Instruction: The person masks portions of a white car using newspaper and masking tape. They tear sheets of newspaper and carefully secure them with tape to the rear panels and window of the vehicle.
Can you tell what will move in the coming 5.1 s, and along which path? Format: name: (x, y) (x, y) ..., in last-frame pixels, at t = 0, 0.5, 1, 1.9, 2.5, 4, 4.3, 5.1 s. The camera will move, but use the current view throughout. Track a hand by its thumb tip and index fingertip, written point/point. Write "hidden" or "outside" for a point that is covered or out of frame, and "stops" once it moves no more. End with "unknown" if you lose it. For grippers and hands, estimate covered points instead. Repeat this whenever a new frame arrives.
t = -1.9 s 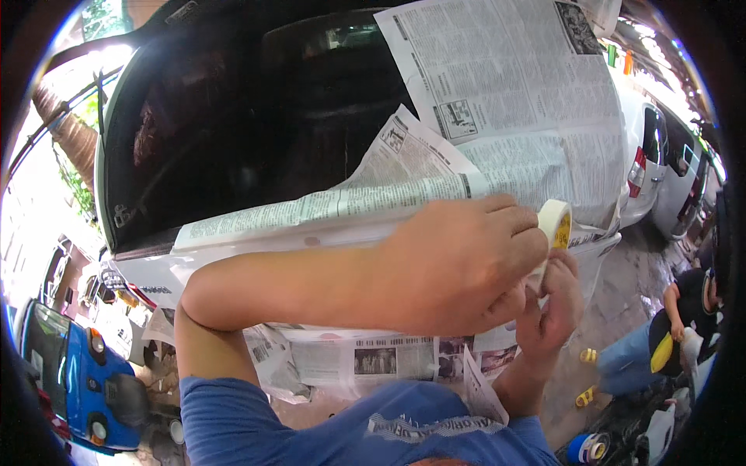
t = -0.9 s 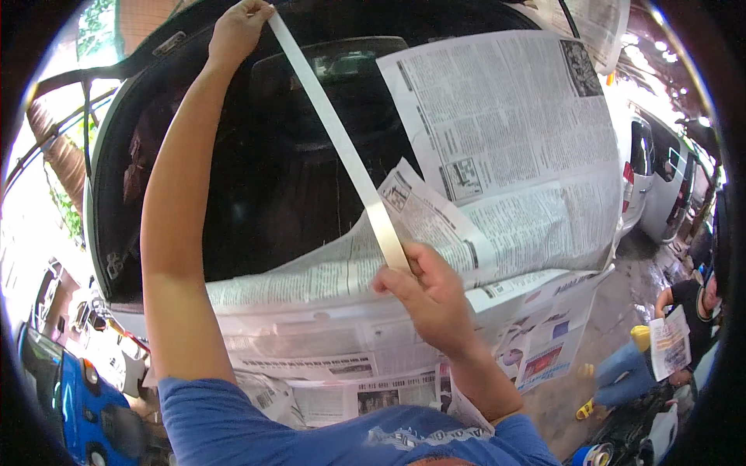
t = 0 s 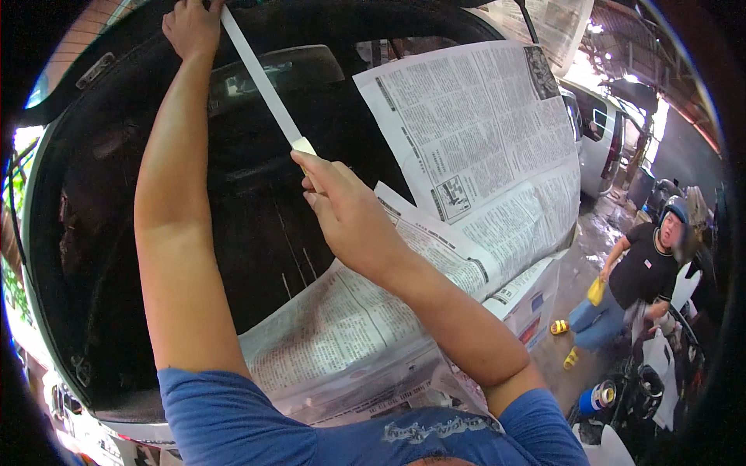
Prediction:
roll of masking tape: (308, 156) (309, 152) (317, 170) (327, 187) (533, 286) (590, 282) (537, 228) (346, 89)
strip of masking tape: (261, 77) (260, 71) (266, 81) (244, 84) (238, 72) stops
black-and-white newspaper sheet: (350, 305) (350, 305) (350, 305) (350, 305) (350, 305) (371, 270) (376, 277) (315, 281)
left hand: outside (214, 4)/(209, 6) (221, 3)/(208, 8) (222, 0)/(210, 6) (204, 22)/(203, 37) (315, 274)/(314, 270) (293, 279)/(302, 262) (297, 152)/(297, 151)
right hand: (316, 195)/(301, 156) (313, 193)/(303, 154) (304, 154)/(309, 173) (325, 192)/(336, 177) (517, 323)/(513, 301) (556, 299)/(559, 282) (502, 236)/(502, 216) (316, 140)/(308, 114)

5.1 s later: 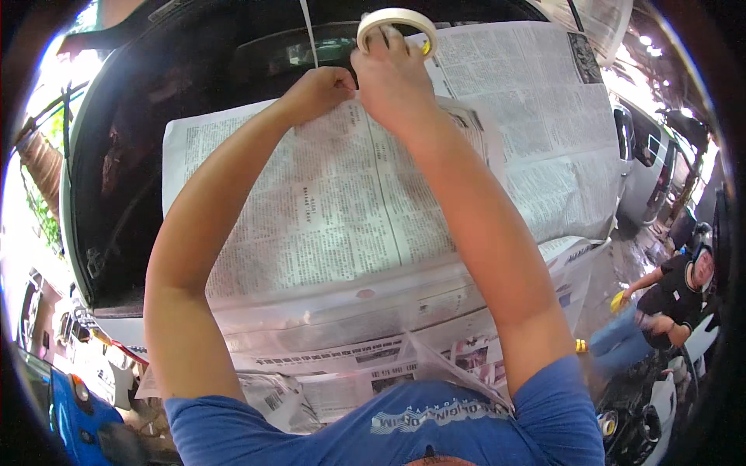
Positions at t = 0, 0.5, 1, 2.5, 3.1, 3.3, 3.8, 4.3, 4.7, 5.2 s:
roll of masking tape: (396, 35) (382, 69) (402, 60) (511, 31) (638, 291) (640, 308) (641, 314) (641, 346) (638, 406) outside
strip of masking tape: (309, 23) (309, 23) (328, 23) (316, 9) (313, 16) (309, 13) (321, 39) (321, 39) (321, 39) hidden
black-and-white newspaper sheet: (344, 192) (338, 195) (354, 190) (352, 177) (348, 181) (338, 177) (280, 215) stops
newspaper sheet with purple photo spread: (449, 367) (449, 367) (449, 367) (449, 367) (449, 367) (449, 367) (449, 367) (449, 367) outside outside
left hand: (349, 92)/(349, 92) (270, 45)/(273, 46) (322, 41)/(326, 45) (340, 73)/(316, 23) (324, 78)/(311, 47) (317, 70)/(287, 44) (476, 142)/(498, 64) (541, 425)/(566, 389) (520, 448)/(523, 447) (458, 459)/(453, 457)
right hand: (366, 74)/(361, 52) (352, 100)/(349, 97) (364, 87)/(370, 83) (437, 3)/(431, 13) (609, 290)/(613, 276) (617, 303)/(624, 290) (625, 311)/(633, 290) (624, 346)/(636, 325) (611, 408)/(620, 387) outside

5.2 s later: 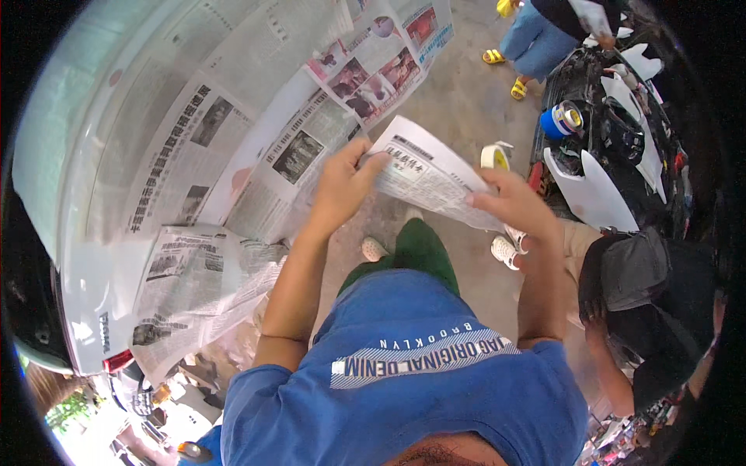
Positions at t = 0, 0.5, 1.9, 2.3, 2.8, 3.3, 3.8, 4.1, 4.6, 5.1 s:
roll of masking tape: (495, 163) (545, 262) (525, 295) (355, 261) (250, 273) (129, 283) (98, 292) (102, 307) (99, 299) (97, 298)
newspaper sheet with purple photo spread: (429, 172) (447, 271) (408, 347) (233, 346) (141, 298) (135, 316) (127, 327) (130, 325) (138, 322) (142, 316)
left hand: (381, 157)/(378, 160) (426, 270)/(423, 264) (288, 334)/(286, 329) (147, 370)/(143, 367) (77, 305)/(66, 304) (92, 293)/(83, 291) (104, 309)/(91, 304) (104, 308)/(91, 304) (105, 306)/(95, 305) (100, 300)/(93, 300)
right hand: (469, 199)/(462, 188) (508, 275)/(519, 254) (509, 305)/(512, 292) (341, 275)/(341, 267) (255, 234)/(260, 228) (144, 295)/(118, 279) (119, 305)/(109, 300) (122, 320)/(112, 317) (120, 318)/(114, 317) (113, 321)/(110, 318)

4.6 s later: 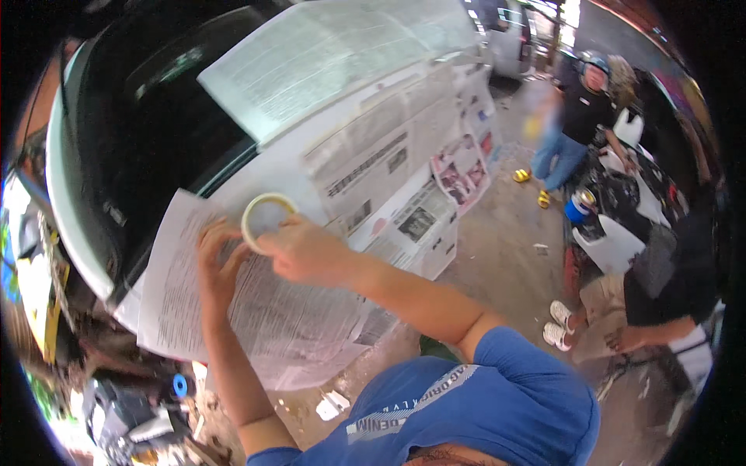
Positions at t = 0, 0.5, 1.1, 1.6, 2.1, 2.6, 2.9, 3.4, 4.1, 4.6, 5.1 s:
roll of masking tape: (269, 223) (264, 222) (263, 220) (267, 227) (252, 254) (279, 222) (271, 228) (268, 230) (403, 297) (413, 290) (406, 292)
left hand: (247, 249)/(240, 237) (234, 248)/(231, 238) (230, 244)/(230, 237) (227, 250)/(224, 242) (234, 235)/(229, 233) (219, 204)/(216, 205) (221, 205)/(218, 207) (252, 233)/(243, 211) (271, 244)/(250, 212) (390, 293)/(394, 291) (385, 287)/(385, 280)
right hand: (277, 259)/(271, 252) (261, 260)/(260, 254) (262, 258)/(262, 253) (269, 262)/(265, 255) (263, 285)/(238, 260) (280, 235)/(262, 221) (272, 236)/(254, 222) (268, 232)/(258, 212) (398, 292)/(402, 298) (405, 284)/(409, 289) (398, 285)/(404, 291)

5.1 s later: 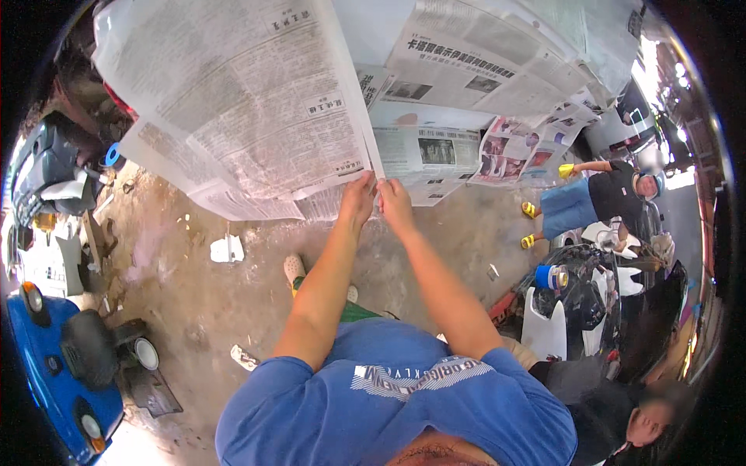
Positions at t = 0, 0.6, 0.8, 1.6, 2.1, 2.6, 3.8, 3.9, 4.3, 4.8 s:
roll of masking tape: (382, 193) (377, 198) (374, 197) (391, 190) (405, 190) (469, 226) (584, 172) (586, 163) (575, 128) (570, 119)
newspaper sheet with purple photo spread: (251, 93) (244, 97) (240, 98) (240, 76) (275, 92) (372, 192) (576, 131) (580, 127) (573, 94) (573, 90)
left hand: (366, 174)/(371, 168) (369, 182)/(373, 182) (368, 184)/(372, 184) (360, 184)/(365, 178) (350, 181)/(367, 165) (373, 133)/(368, 134) (593, 113)/(594, 117) (597, 113)/(598, 116) (592, 101)/(597, 96) (581, 91)/(591, 86)
right hand: (382, 181)/(380, 192) (377, 183)/(373, 193) (372, 181)/(368, 190) (383, 189)/(384, 186) (378, 202)/(381, 204) (445, 239)/(447, 236) (572, 166)/(576, 162) (576, 156)/(579, 153) (563, 127)/(573, 117) (562, 116)/(573, 101)

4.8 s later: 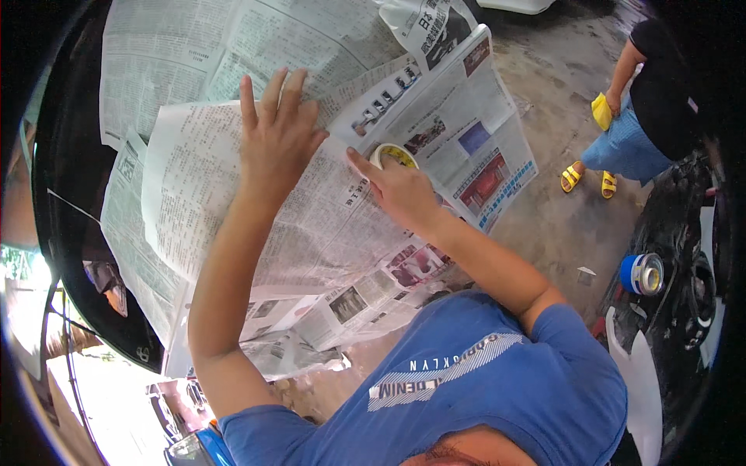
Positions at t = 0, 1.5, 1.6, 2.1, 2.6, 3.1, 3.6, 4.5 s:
roll of masking tape: (394, 163) (425, 200) (427, 202) (455, 205) (531, 172) (529, 116) (482, 28) outside
newspaper sheet with purple photo spread: (286, 210) (276, 202) (268, 196) (271, 189) (380, 94) (372, 93) (366, 65) (352, 44)
left hand: (325, 136)/(310, 114) (310, 140)/(286, 97) (318, 155)/(280, 116) (307, 300)/(291, 283) (500, 118)/(488, 117) (497, 60)/(491, 56) outside outside
right hand: (374, 184)/(352, 152) (397, 187)/(399, 185) (402, 190)/(405, 187) (449, 202)/(441, 192) (531, 158)/(525, 147) (505, 134)/(514, 110) (469, 29)/(463, 27) (429, 18)/(431, 16)

